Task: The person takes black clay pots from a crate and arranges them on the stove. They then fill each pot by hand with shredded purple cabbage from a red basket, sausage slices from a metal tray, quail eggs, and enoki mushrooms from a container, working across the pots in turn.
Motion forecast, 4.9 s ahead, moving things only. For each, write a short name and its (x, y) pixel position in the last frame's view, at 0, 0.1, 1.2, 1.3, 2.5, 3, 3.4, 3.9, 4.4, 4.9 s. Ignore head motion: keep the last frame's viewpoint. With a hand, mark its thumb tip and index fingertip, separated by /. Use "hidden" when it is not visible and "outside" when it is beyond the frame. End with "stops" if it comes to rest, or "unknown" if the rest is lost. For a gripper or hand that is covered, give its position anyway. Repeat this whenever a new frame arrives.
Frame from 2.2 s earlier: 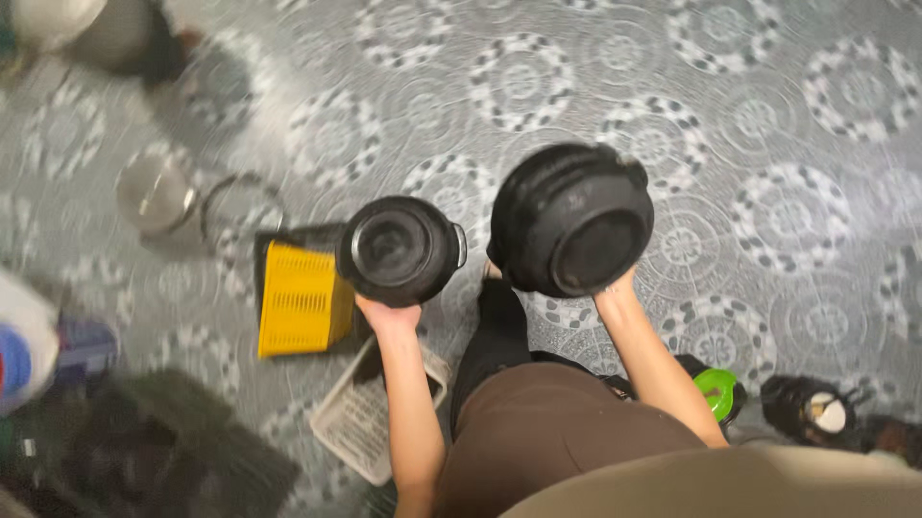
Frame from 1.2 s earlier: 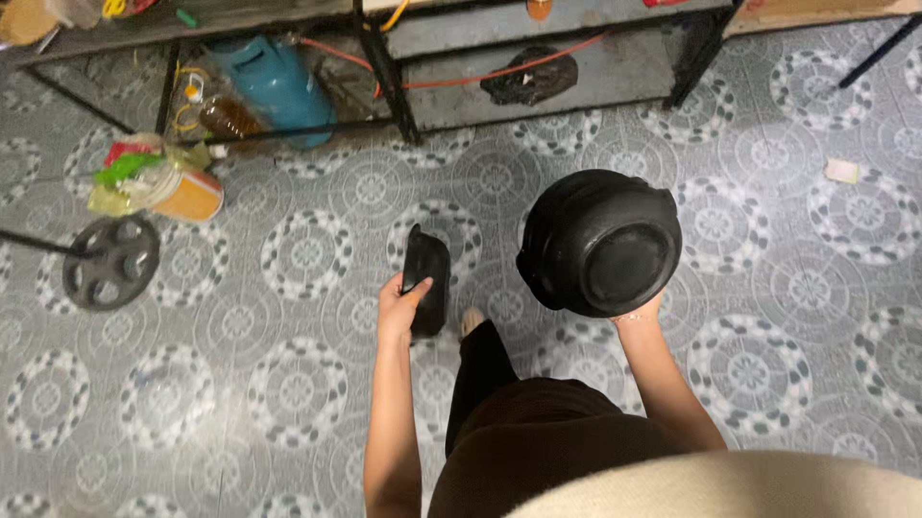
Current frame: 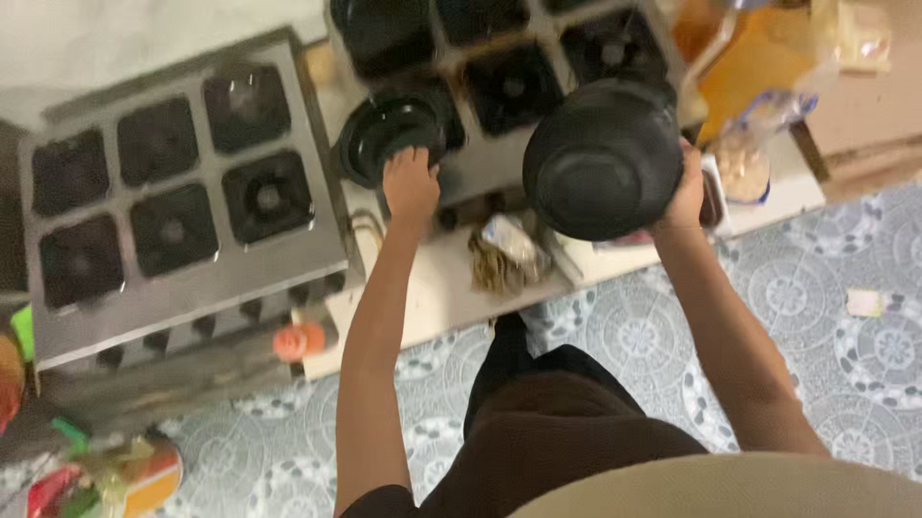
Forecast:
small black clay pot: (392, 137) (398, 109) (416, 74) (416, 74) (416, 74) (416, 74) hidden hidden hidden hidden
large black clay pot: (605, 158) (594, 104) outside outside outside outside hidden hidden hidden hidden
medium black clay pot: hidden hidden (565, 144) (550, 145) (477, 116) (444, 112) (365, 288) outside outside outside
left hand: (436, 155)/(422, 140) (442, 140)/(434, 129) (526, 159)/(514, 161) (511, 160)/(506, 163) (448, 150)/(444, 159) (428, 169)/(393, 157) (375, 345)/(339, 361) outside outside outside
right hand: (690, 142)/(661, 129) (669, 76)/(673, 91) outside outside (579, 74)/(573, 52) (501, 153)/(482, 143) (436, 306)/(420, 301) outside outside outside

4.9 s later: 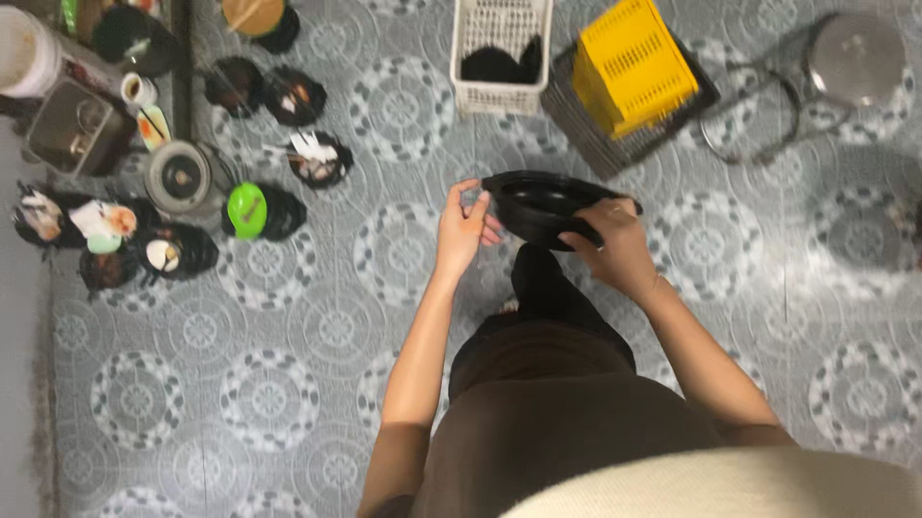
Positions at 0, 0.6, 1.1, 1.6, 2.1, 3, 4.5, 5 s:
medium black clay pot: (555, 209) outside outside outside outside outside hidden hidden
medium black clay pot: hidden hidden hidden hidden outside outside (474, 186) (474, 483)
left hand: (482, 194)/(477, 185) (315, 6)/(326, 10) outside outside outside outside (537, 118)/(548, 180) (562, 471)/(544, 498)
right hand: (565, 238)/(578, 220) outside outside outside outside outside (404, 115)/(424, 130) (393, 431)/(387, 467)

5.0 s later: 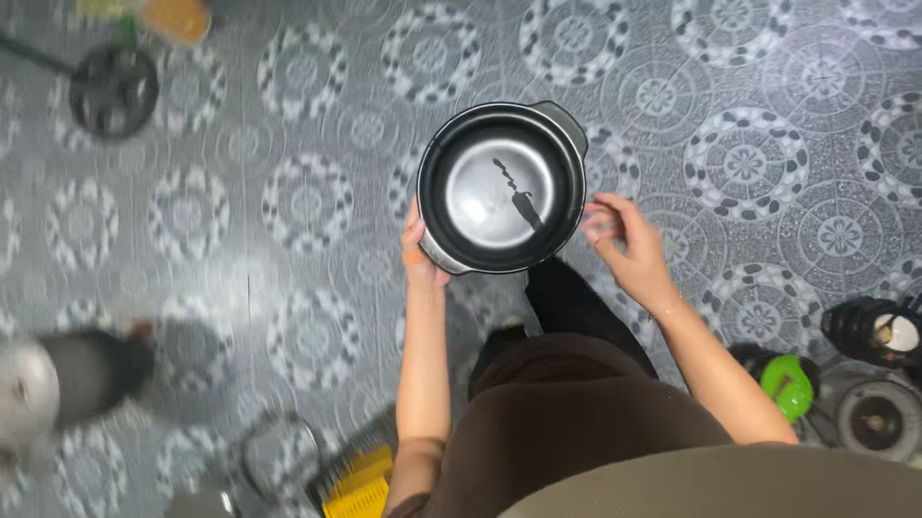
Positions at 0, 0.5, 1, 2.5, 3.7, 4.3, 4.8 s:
medium black clay pot: (501, 187) outside outside outside outside outside outside
left hand: (418, 221)/(433, 176) outside outside outside outside outside outside
right hand: (590, 237)/(594, 201) outside outside outside outside outside outside

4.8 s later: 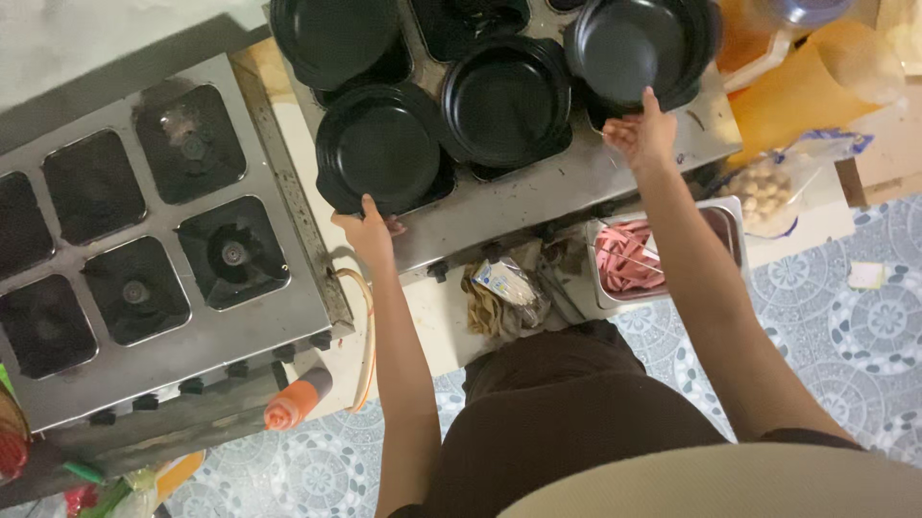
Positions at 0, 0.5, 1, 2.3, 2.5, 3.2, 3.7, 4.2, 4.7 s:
small black clay pot: (380, 148) (379, 151) (383, 144) (382, 170) (382, 170) hidden hidden hidden hidden
large black clay pot: (643, 43) (658, 47) (662, 35) (644, 78) (644, 78) hidden hidden hidden hidden
left hand: (367, 197)/(338, 209) (366, 202)/(333, 204) (371, 199)/(340, 202) (530, 225)/(532, 226) (619, 254)/(617, 257) outside outside outside outside
right hand: (645, 90)/(625, 112) (705, 59)/(697, 83) (668, 71)/(684, 81) (641, 255)/(643, 245) (759, 330)/(765, 316) outside outside outside outside

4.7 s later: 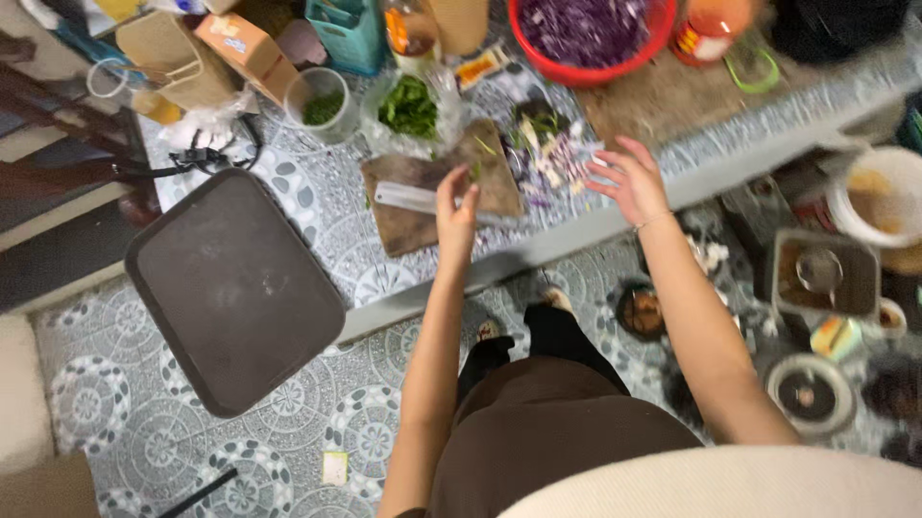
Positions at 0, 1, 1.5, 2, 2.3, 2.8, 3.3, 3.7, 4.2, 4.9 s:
red basket of shredded purple cabbage: (591, 23) (462, 198) (403, 400) (522, 393) (592, 399) outside outside outside outside outside
left hand: (472, 187)/(461, 169) (467, 295)/(440, 284) (466, 453)/(436, 448) (555, 456)/(520, 447) (596, 465)/(564, 450) outside outside outside outside outside
right hand: (615, 152)/(617, 136) (552, 237)/(541, 226) (460, 417)/(399, 384) (546, 389)/(512, 391) (628, 388)/(582, 377) outside outside outside outside outside

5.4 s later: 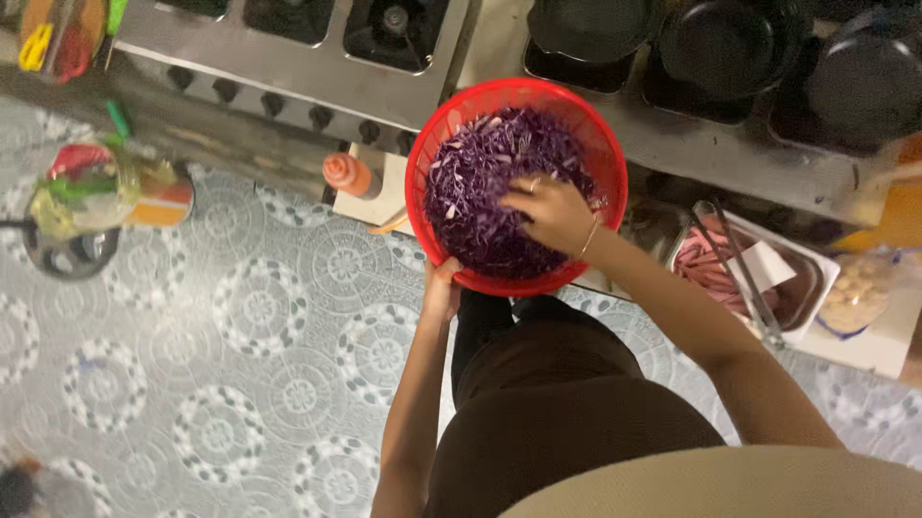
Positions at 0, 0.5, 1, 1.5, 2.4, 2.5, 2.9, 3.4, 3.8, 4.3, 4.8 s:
red basket of shredded purple cabbage: (516, 187) (517, 181) (516, 185) (514, 190) (519, 186) (525, 184) (524, 187) (533, 203) (561, 199) (574, 186) (572, 189)
handful of shredded purple cabbage: hidden hidden (528, 111) (610, 30) hidden hidden hidden (705, 54) (716, 44) stops
left hand: (461, 261)/(457, 232) (442, 234)/(443, 211) (440, 226)/(442, 214) (438, 235)/(441, 219) (448, 236)/(446, 216) (453, 236)/(451, 216) (451, 241)/(452, 221) (471, 260)/(462, 233) (510, 280)/(496, 249) (523, 265)/(510, 239) (522, 266)/(512, 242)
right hand: (528, 223)/(507, 204) (496, 202)/(475, 180) (530, 140)/(527, 104) (625, 22)/(621, 4) unknown

